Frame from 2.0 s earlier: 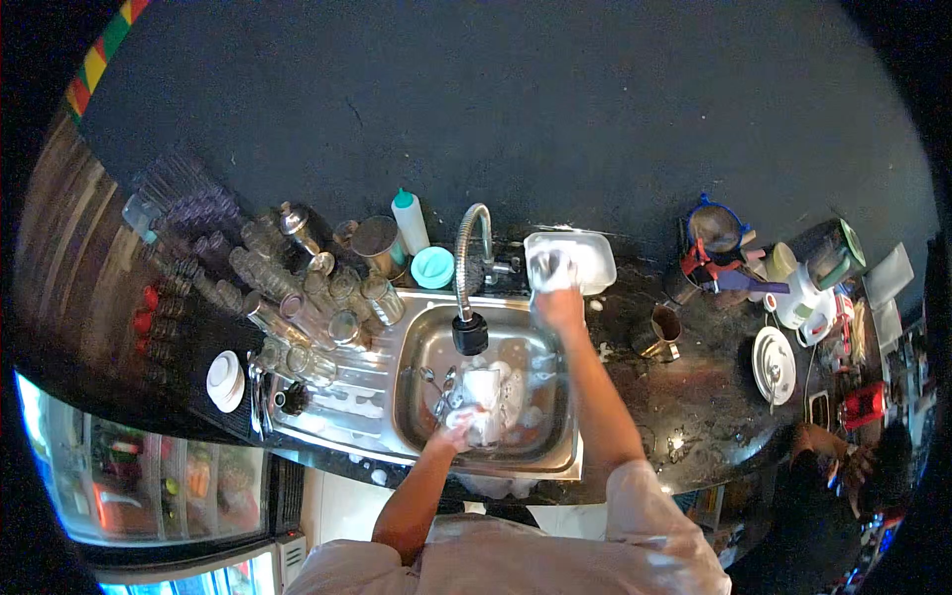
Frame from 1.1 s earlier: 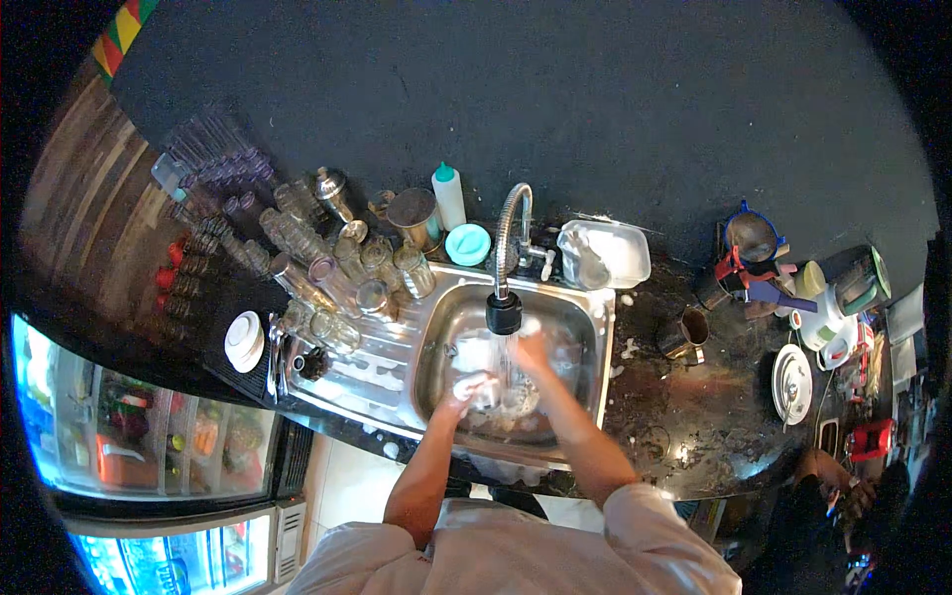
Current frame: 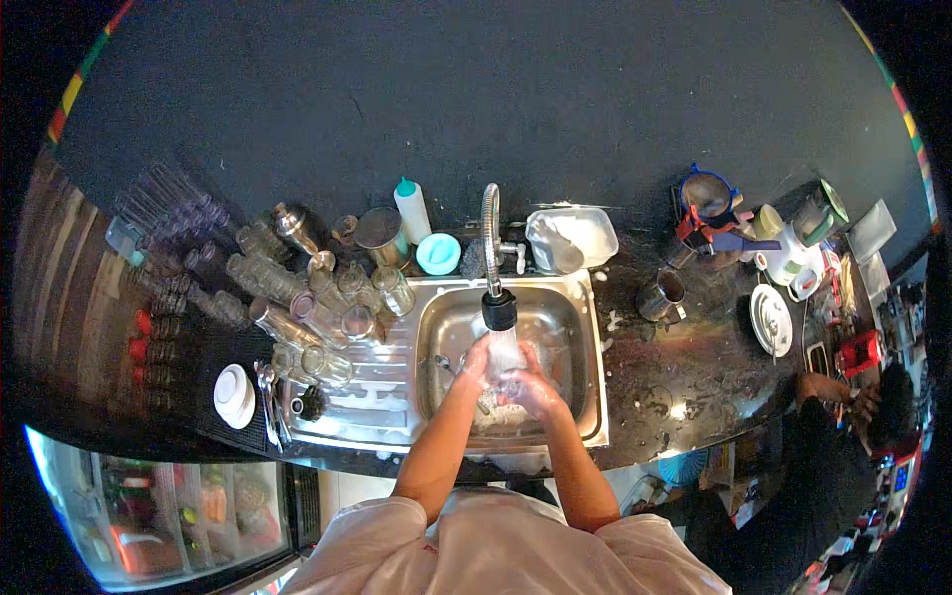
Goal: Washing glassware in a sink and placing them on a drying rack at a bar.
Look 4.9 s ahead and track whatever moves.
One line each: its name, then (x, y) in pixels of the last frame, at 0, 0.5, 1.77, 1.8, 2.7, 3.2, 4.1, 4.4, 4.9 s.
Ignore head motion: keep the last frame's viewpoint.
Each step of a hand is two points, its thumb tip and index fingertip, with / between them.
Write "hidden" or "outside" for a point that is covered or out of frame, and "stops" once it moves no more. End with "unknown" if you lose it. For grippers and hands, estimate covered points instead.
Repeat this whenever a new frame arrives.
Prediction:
clear drinking glass: (503, 367) (502, 358) (498, 355) (499, 354) (502, 368) (504, 366) (497, 357) (505, 390) (505, 375)
left hand: (492, 334)/(514, 338) (490, 332)/(502, 330) (507, 359)/(499, 334) (502, 360)/(495, 334) (514, 363)/(504, 348) (508, 381)/(513, 363) (471, 376)/(481, 353) (506, 366)/(513, 368) (510, 351)/(509, 350)
right hand: (510, 376)/(516, 346) (514, 358)/(521, 341) (488, 387)/(492, 354) (487, 389)/(489, 354) (492, 399)/(501, 360) (497, 394)/(508, 359) (490, 383)/(496, 351) (493, 405)/(503, 381) (504, 402)/(518, 368)

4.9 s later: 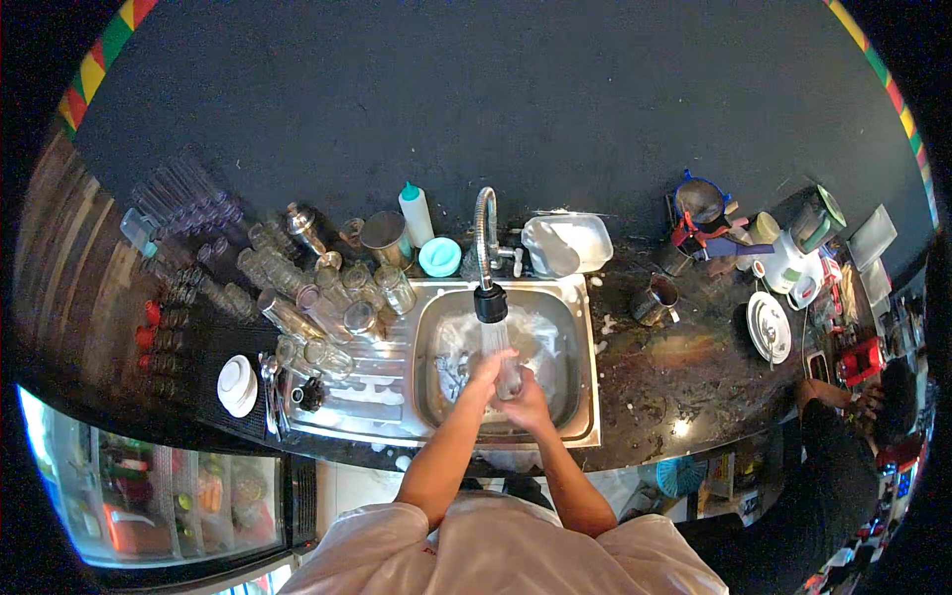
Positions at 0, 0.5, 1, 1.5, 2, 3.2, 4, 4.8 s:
clear drinking glass: (506, 375) (503, 379) (499, 356) (511, 345) (500, 351) (503, 380) (504, 351) (507, 349)
left hand: (512, 352)/(512, 352) (504, 350)/(506, 339) (489, 377)/(487, 336) (481, 375)/(484, 344) (477, 374)/(481, 342) (501, 366)/(508, 360) (518, 371)/(509, 336) (451, 353)/(458, 331)
right hand: (503, 401)/(518, 368) (497, 390)/(494, 384) (491, 378)/(506, 345) (495, 373)/(508, 347) (491, 375)/(502, 348) (519, 368)/(516, 358) (503, 385)/(503, 354) (495, 383)/(499, 356)

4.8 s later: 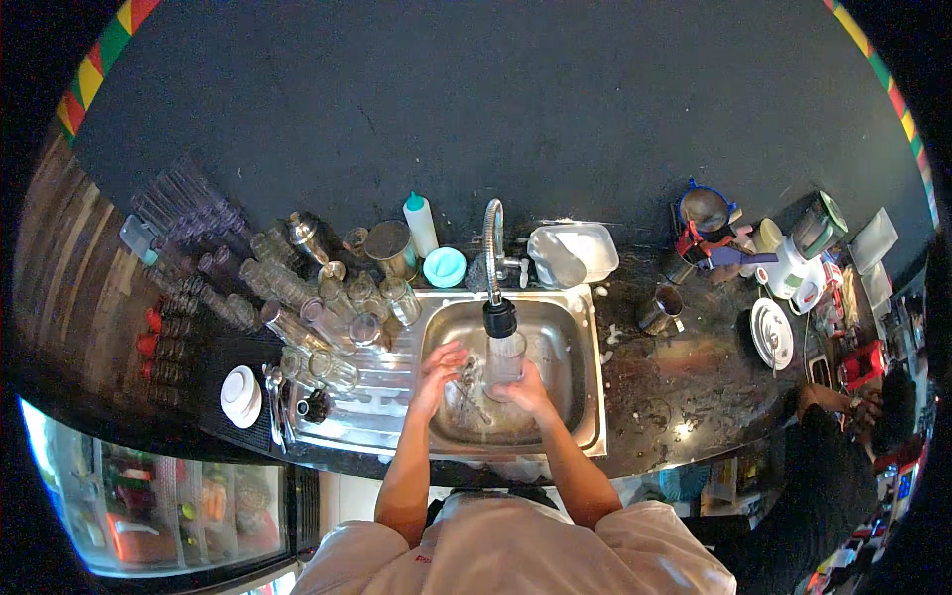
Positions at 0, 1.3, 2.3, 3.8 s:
clear drinking glass: (507, 360) (473, 388) (499, 384) (491, 397)
left hand: (451, 367)/(457, 344) (471, 359)/(482, 366) (480, 359)/(506, 362) (500, 386)/(506, 389)
right hand: (496, 394)/(499, 367) (499, 331)/(492, 344) (511, 364)/(518, 346) (538, 293)/(530, 294)

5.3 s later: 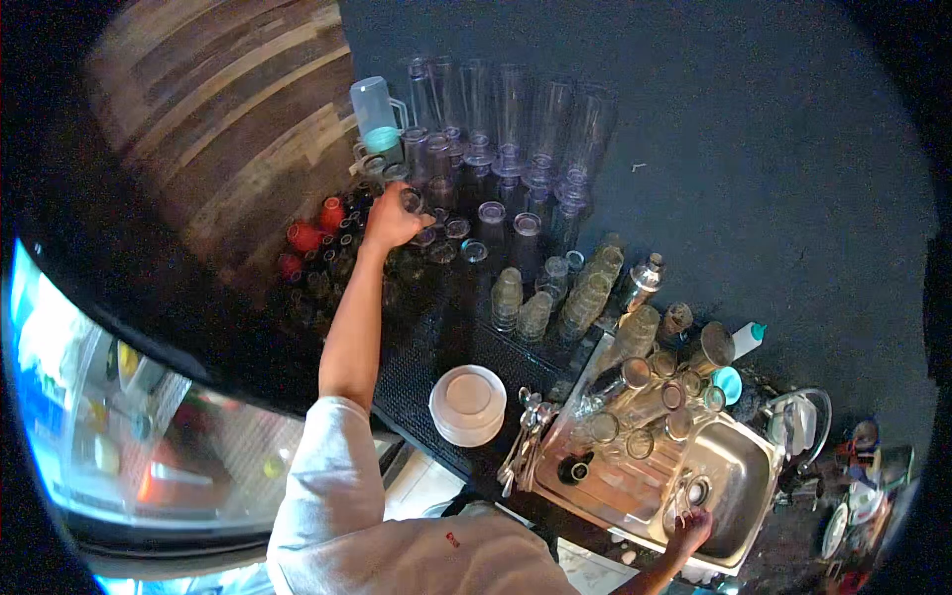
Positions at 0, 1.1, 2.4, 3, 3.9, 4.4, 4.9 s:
clear drinking glass: (409, 204) (431, 190) hidden hidden hidden hidden hidden
bunch of metal spoons: (702, 498) (702, 498) (702, 498) (702, 498) (692, 487) (729, 496) (718, 495)
left hand: (429, 219)/(410, 192) (430, 206)/(435, 175) (494, 294)/(493, 268) (631, 521)/(635, 509) (680, 514)/(680, 504) (704, 480)/(707, 487) (698, 486)/(698, 497)
right hand: (708, 512)/(706, 508) (694, 527)/(692, 525) (693, 510)/(691, 508) (707, 506)/(708, 504) (666, 493)/(664, 491) (723, 499)/(717, 487) (754, 438)/(774, 414)

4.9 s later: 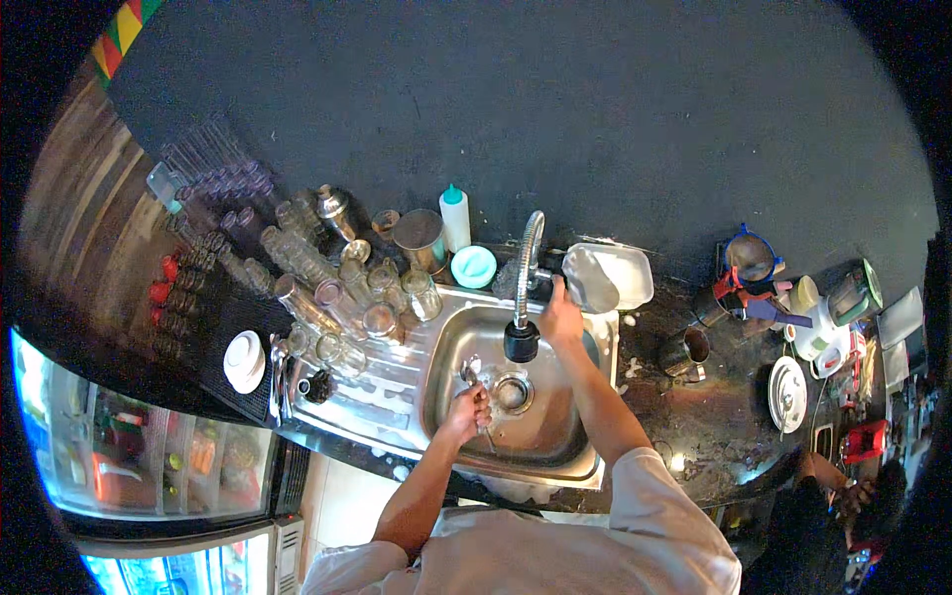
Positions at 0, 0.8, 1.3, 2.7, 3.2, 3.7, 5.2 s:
bunch of metal spoons: (476, 387) (508, 386) (523, 405) (500, 381) (489, 370) (469, 372) (483, 376)
left hand: (479, 384)/(482, 395) (518, 386)/(532, 389) (533, 402)/(542, 401) (508, 377)/(530, 378) (492, 367)/(505, 361) (463, 352)/(471, 363) (482, 380)/(491, 380)
right hand: (551, 311)/(567, 274) (519, 405)/(516, 407) (529, 412)/(522, 427) (522, 405)/(525, 383) (508, 390)/(507, 373) (523, 365)/(515, 356) (594, 287)/(596, 281)

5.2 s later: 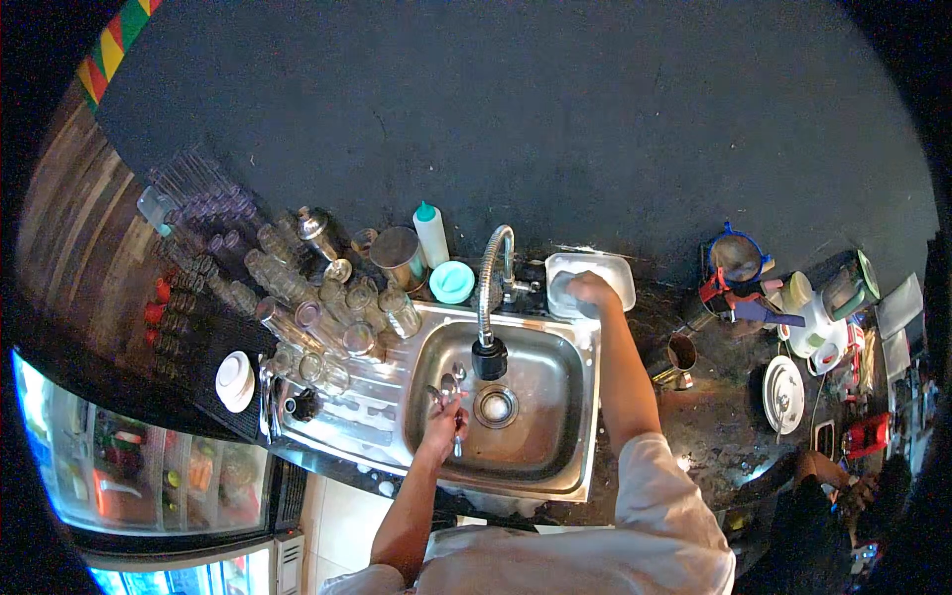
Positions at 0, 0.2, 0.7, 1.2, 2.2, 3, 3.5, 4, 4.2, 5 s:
grey soapy scrubbing cloth: (570, 295) (575, 306) (489, 398) (542, 406) (522, 421) (482, 439) (506, 418) (525, 420) (520, 423) (506, 410)
bunch of metal spoons: (449, 397) (451, 397) (463, 414) (479, 424) (495, 414) (452, 410) (457, 412) (467, 430) (460, 429) (474, 426)
left hand: (457, 398)/(467, 397) (459, 403)/(471, 407) (472, 424)/(476, 432) (472, 437)/(483, 446) (491, 434)/(498, 433) (455, 410)/(471, 412) (471, 427)/(470, 427) (473, 438)/(478, 446) (465, 432)/(470, 441) (474, 427)/(481, 437)
right hand: (569, 297)/(572, 290) (581, 317)/(584, 299) (497, 397)/(506, 387) (536, 407)/(542, 396) (524, 421)/(522, 405) (483, 434)/(484, 417) (519, 419)/(520, 400) (515, 418)/(534, 399) (517, 421)/(525, 400) (499, 409)/(507, 393)

